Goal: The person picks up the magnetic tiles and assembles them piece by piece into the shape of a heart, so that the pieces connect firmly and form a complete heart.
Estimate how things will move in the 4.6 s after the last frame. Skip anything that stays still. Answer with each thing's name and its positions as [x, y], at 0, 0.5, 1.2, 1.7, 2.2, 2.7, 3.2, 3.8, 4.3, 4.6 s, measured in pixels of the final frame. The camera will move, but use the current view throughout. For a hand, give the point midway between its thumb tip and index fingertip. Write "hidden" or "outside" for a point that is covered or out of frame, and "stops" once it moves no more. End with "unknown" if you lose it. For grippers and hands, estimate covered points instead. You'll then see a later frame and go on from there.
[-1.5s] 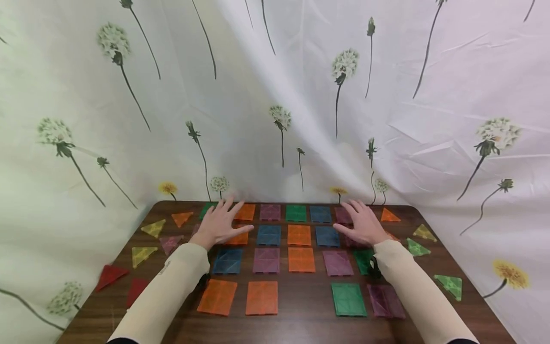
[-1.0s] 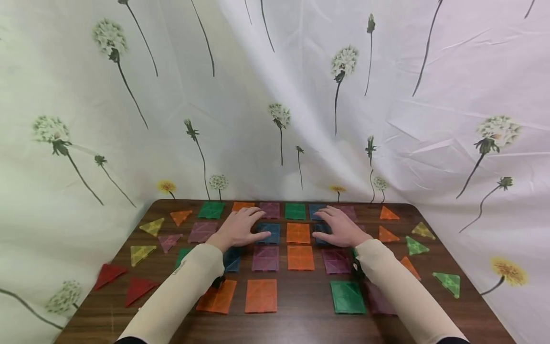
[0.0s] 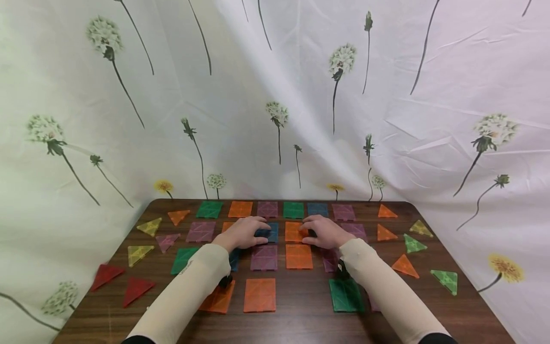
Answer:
left hand: [258, 235] [263, 234] [263, 235] [263, 233] [262, 233] [255, 246] [253, 261] [258, 251] [259, 244] [256, 246]
right hand: [290, 235] [284, 236] [288, 256] [284, 250] [283, 254] [283, 254] [283, 254] [284, 254] [284, 240] [287, 217]

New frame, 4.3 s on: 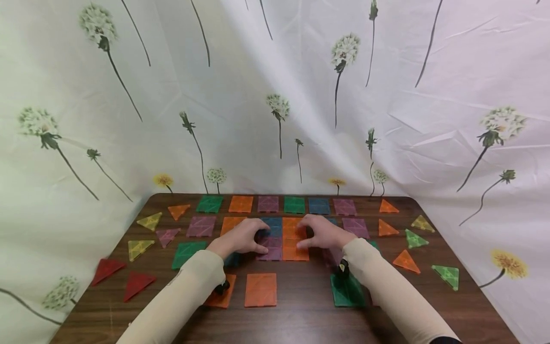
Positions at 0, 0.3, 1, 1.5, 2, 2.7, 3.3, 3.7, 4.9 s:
right hand: [285, 236] [288, 213] [286, 204] [288, 201] [291, 200] [289, 208] stops

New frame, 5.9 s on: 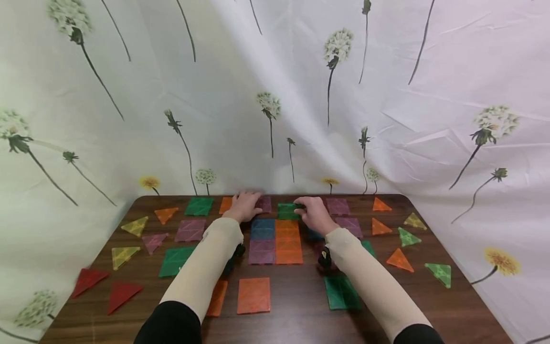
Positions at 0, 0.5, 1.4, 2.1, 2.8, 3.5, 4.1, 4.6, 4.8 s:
orange square tile: [227, 204] [227, 204] [227, 204] [227, 204] [227, 204] [227, 204] [234, 206] [237, 202] [236, 196]
left hand: [251, 201] [251, 196] [253, 208] [257, 208] [256, 207] [230, 198] [225, 203] [226, 195] [228, 190]

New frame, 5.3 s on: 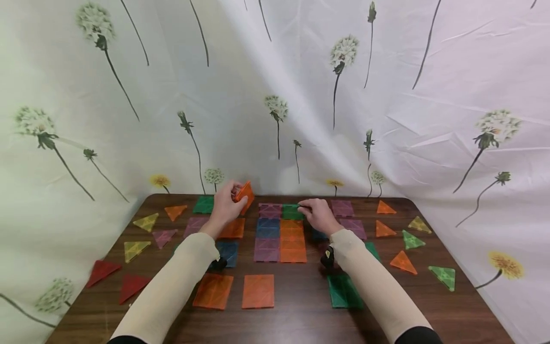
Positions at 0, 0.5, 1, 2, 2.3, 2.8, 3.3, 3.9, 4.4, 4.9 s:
orange square tile: [245, 198] [250, 215] [257, 218] [260, 218] [260, 217] [261, 214] [258, 214] [257, 222] stops
left hand: [235, 192] [240, 215] [248, 219] [249, 218] [250, 217] [250, 215] [251, 212] [248, 206] stops
right hand: [286, 207] [286, 207] [286, 208] [286, 207] [286, 207] [286, 207] [286, 206] [296, 200] [307, 205] [306, 203]

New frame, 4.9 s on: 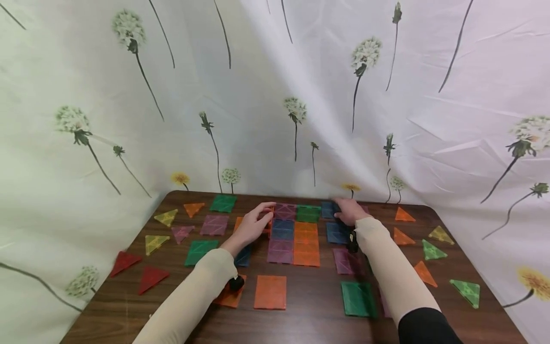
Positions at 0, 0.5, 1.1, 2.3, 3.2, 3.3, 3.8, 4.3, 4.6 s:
blue square tile: [329, 209] [335, 204] [341, 212] [322, 221] stops
green square tile: [223, 203] [223, 203] [223, 203] [223, 203] [223, 203] [223, 203] [228, 200] [230, 193] [241, 184]
left hand: [263, 208] [264, 207] [264, 208] [264, 208] [242, 198] [233, 197] [217, 201] [219, 191] [233, 181]
right hand: [322, 207] [326, 201] [331, 211] [308, 223] [307, 210] stops

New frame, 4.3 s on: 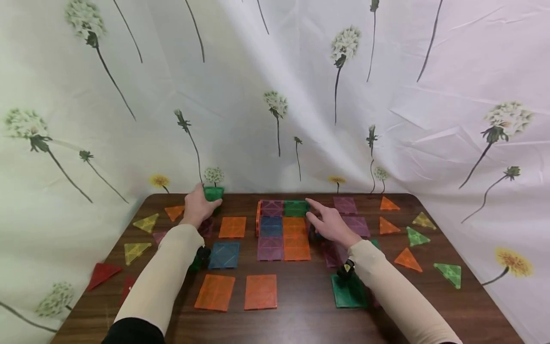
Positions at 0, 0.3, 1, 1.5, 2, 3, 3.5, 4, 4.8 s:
green square tile: [213, 194] [223, 184] [251, 231] [257, 240] stops
purple square tile: [345, 204] [345, 204] [345, 204] [345, 204] [345, 204] [345, 204] [340, 207] [339, 207] [334, 223]
left hand: [202, 192] [216, 181] [243, 231] [249, 242] [249, 230] stops
right hand: [295, 206] [294, 206] [294, 207] [295, 207] [295, 206] [334, 199] [331, 203] [337, 199] [332, 216]

